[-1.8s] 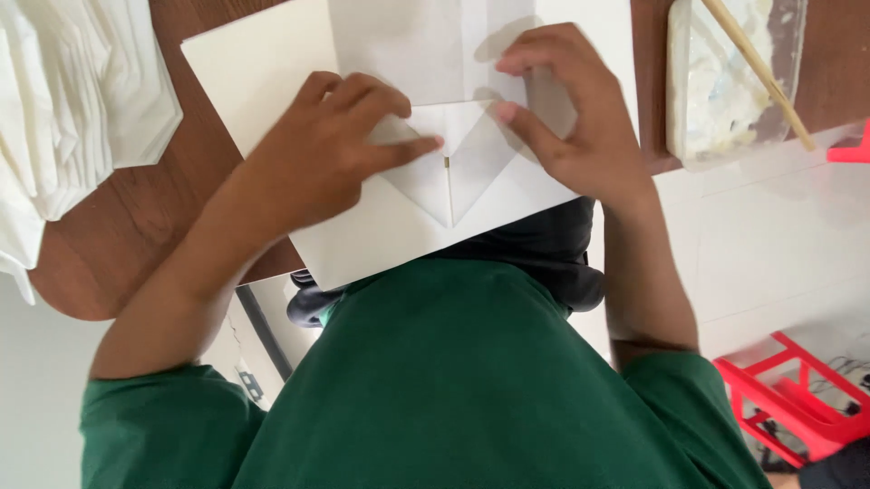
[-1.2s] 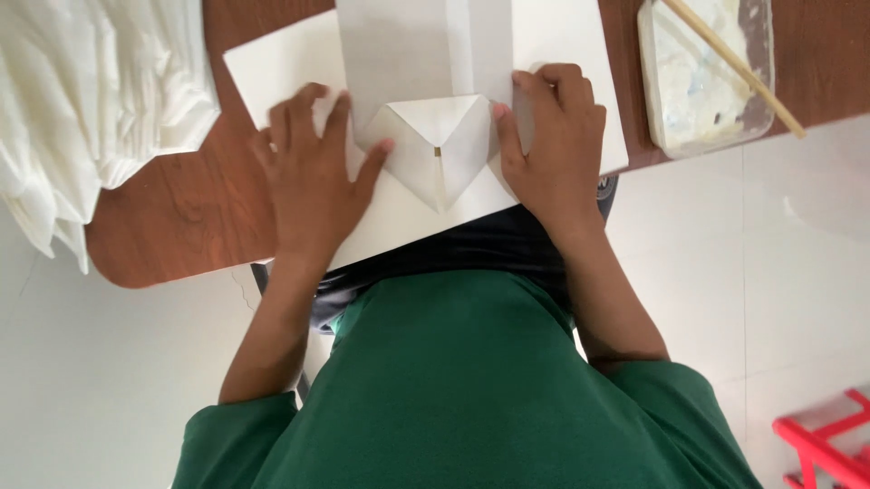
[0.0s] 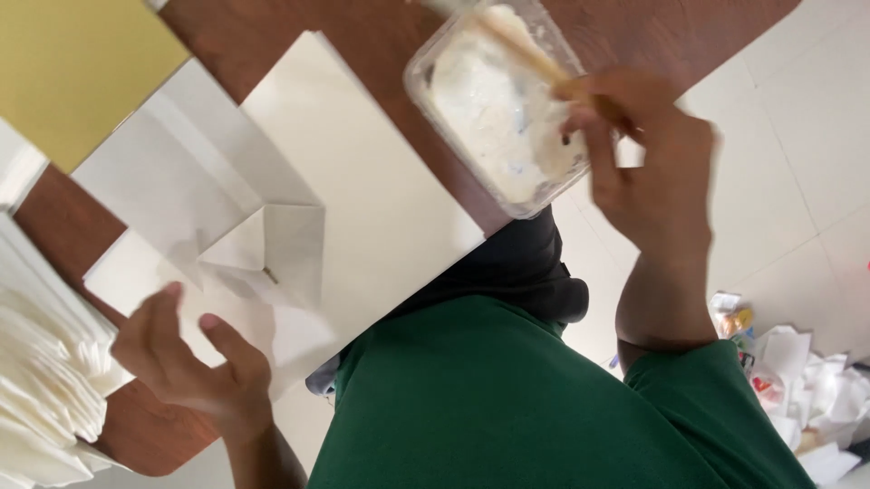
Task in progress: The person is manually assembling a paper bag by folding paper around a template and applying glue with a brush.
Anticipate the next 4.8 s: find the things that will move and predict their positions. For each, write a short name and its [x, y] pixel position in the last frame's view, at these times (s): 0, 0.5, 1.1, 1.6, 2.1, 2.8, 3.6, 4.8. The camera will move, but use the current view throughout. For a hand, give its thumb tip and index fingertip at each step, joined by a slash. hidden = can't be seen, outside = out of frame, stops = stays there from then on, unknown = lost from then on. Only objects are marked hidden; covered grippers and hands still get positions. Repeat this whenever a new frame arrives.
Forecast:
white paper bag: [211, 197] [211, 197] [211, 197] [211, 197] [252, 216] [245, 216] [236, 208] [243, 211]
wooden glue brush: [557, 79] [741, 156] [715, 195] [709, 109] [517, 265] [405, 386] [377, 384] [449, 349]
left hand: [195, 316]/[171, 290] [527, 219]/[415, 95] [548, 216]/[438, 93] [460, 270]/[465, 238] [261, 286]/[239, 239] [237, 276]/[232, 237] [238, 275]/[232, 234] [254, 268]/[245, 236]
right hand: [580, 102]/[564, 94] [739, 176]/[702, 163] [692, 197]/[683, 201] [789, 152]/[727, 164] [524, 251]/[533, 250] [374, 391]/[394, 348] [338, 384]/[374, 348] [448, 356]/[447, 347]

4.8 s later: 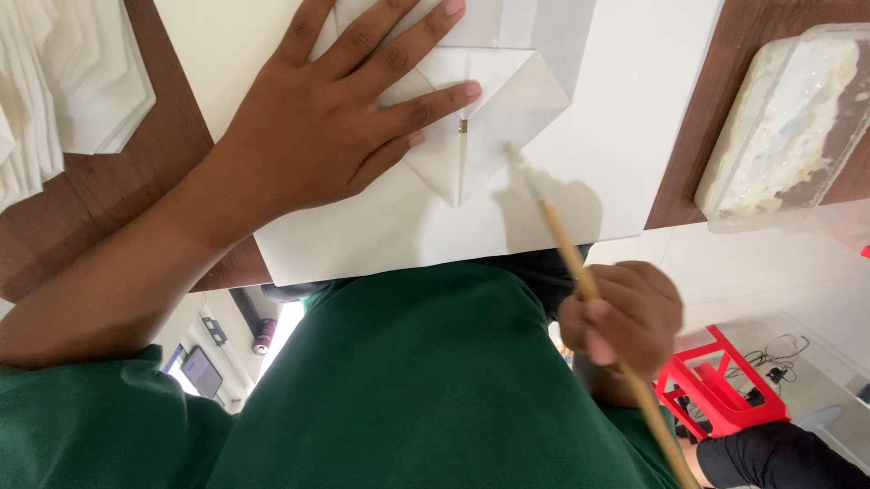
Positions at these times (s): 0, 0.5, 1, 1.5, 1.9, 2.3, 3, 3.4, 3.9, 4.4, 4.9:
white paper bag: [483, 41] [480, 39] [481, 44] [480, 45] [480, 46] [478, 47] [477, 44] [475, 47] [494, 42] outside outside
wooden glue brush: [605, 326] [614, 346] [613, 342] [623, 327] [645, 353] [621, 332] [625, 352] [625, 346] [687, 281] [666, 284] [763, 170]
left hand: [437, 121]/[482, 78] [434, 124]/[480, 82] [435, 121]/[476, 83] [433, 122]/[471, 79] [431, 121]/[475, 78] [425, 116]/[473, 80] [427, 111]/[472, 78] [429, 114]/[475, 77] [454, 164]/[482, 83] [654, 224]/[669, 248] [834, 94]/[841, 110]
right hand: [596, 331]/[591, 321] [598, 347]/[582, 309] [619, 367]/[598, 328] [611, 325]/[605, 301] [620, 343]/[608, 312] [575, 321]/[562, 287] [593, 345]/[581, 314] [616, 352]/[593, 319] [709, 264]/[702, 288] [705, 298]/[691, 278] [833, 244]/[819, 252]

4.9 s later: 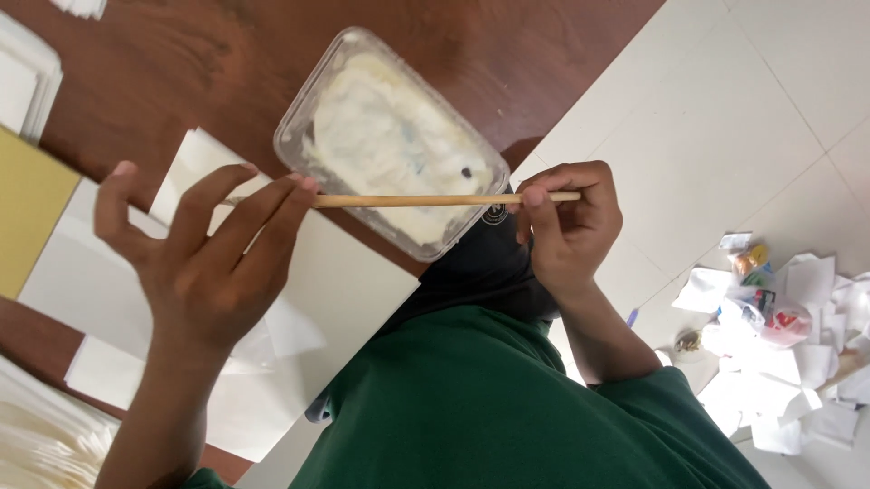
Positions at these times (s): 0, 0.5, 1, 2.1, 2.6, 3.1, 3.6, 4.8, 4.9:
white paper bag: [102, 278] [102, 278] [102, 278] [149, 316] [146, 316] [139, 325] [144, 322] [149, 312] [151, 311]
wooden glue brush: [397, 200] [391, 174] [385, 137] stops
left hand: [311, 170]/[313, 185] [253, 152]/[266, 173] [157, 376]/[176, 360] [226, 387]/[189, 374] [177, 393]/[176, 402] [174, 397]/[177, 408] [183, 396]/[181, 400] [200, 379]/[189, 386] [203, 379]/[187, 381]
right hand: [533, 184]/[542, 192] [532, 170]/[552, 152] [402, 365]/[401, 354] [238, 377]/[245, 362] [253, 333]/[245, 342] [234, 345]/[236, 355] [243, 344]/[250, 354] [234, 340]/[236, 339] [228, 341]/[235, 338]

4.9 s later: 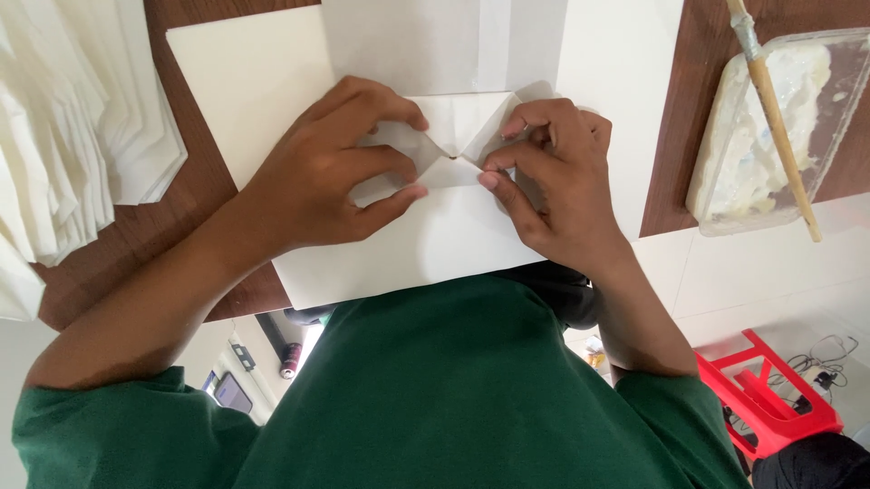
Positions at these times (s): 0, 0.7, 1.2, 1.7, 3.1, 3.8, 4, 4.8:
white paper bag: [446, 65] [445, 73] [444, 74] [446, 76] [457, 71] [451, 85] [452, 87] [511, 108]
left hand: [429, 186]/[409, 174] [438, 169]/[420, 171] [446, 166]/[419, 169] [447, 157]/[423, 167] [421, 194]/[441, 139] [450, 198]/[449, 170] [424, 169]/[447, 174] [477, 275]/[462, 240]
right hand: [483, 167]/[488, 171] [473, 169]/[487, 172] [462, 158]/[477, 160] [458, 150]/[472, 149] [490, 170]/[516, 139] [475, 183]/[492, 178] [486, 198]/[490, 186] [520, 218]/[505, 175]

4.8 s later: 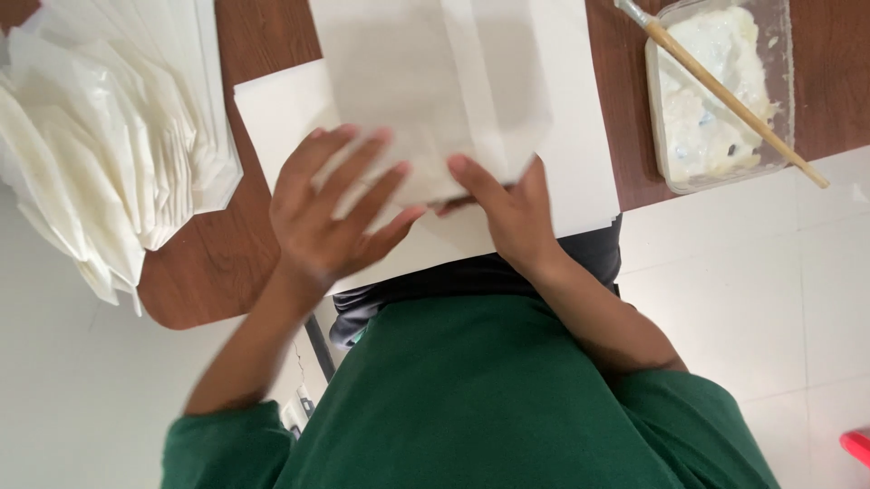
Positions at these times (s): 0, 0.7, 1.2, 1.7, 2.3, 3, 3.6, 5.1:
white paper bag: [435, 82] [325, 275] [309, 332] [297, 95] [3, 147] hidden hidden hidden
yellow cardboard template: hidden [141, 306] [86, 432] [169, 488] [129, 388] [59, 327] [512, 69] [442, 35]
left hand: [417, 200]/[394, 164] [139, 395]/[108, 359] outside/[73, 459] outside [140, 436]/[131, 429] [85, 398]/[58, 373] [312, 192]/[271, 150] [309, 243]/[260, 191]
right hand: [453, 158]/[451, 140] [470, 283]/[465, 264] [433, 316]/[460, 313] [400, 195]/[403, 208] [118, 177]/[148, 192] [150, 318]/[204, 278] [584, 180]/[595, 167] [486, 188]/[493, 143]

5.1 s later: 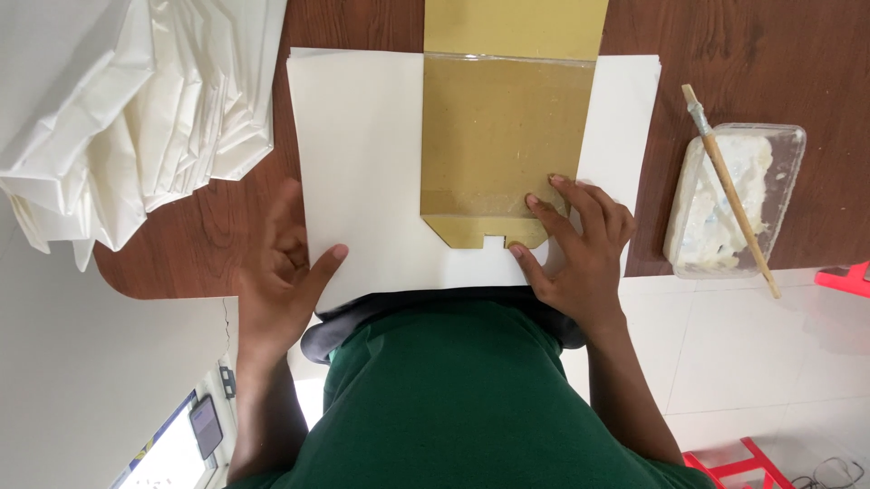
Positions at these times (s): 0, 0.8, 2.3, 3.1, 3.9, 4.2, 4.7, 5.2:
yellow cardboard template: [508, 88] [584, 70] [594, 55] [571, 125] [589, 121] stops
white paper sheet: [401, 170] [498, 161] [513, 164] [502, 181] [510, 181] [512, 172] stops
left hand: [332, 258]/[290, 194] [524, 268]/[521, 205] [491, 229]/[540, 132] [494, 159]/[525, 131] [490, 158]/[525, 130] [506, 166]/[527, 128] [506, 174]/[526, 133] [498, 174]/[525, 134]
right hand: [511, 241]/[529, 203] [530, 236]/[534, 217] [533, 237]/[543, 209] [567, 224]/[571, 203] [458, 327]/[430, 283] [586, 237]/[579, 212] [591, 206]/[625, 180] [591, 218]/[674, 174]

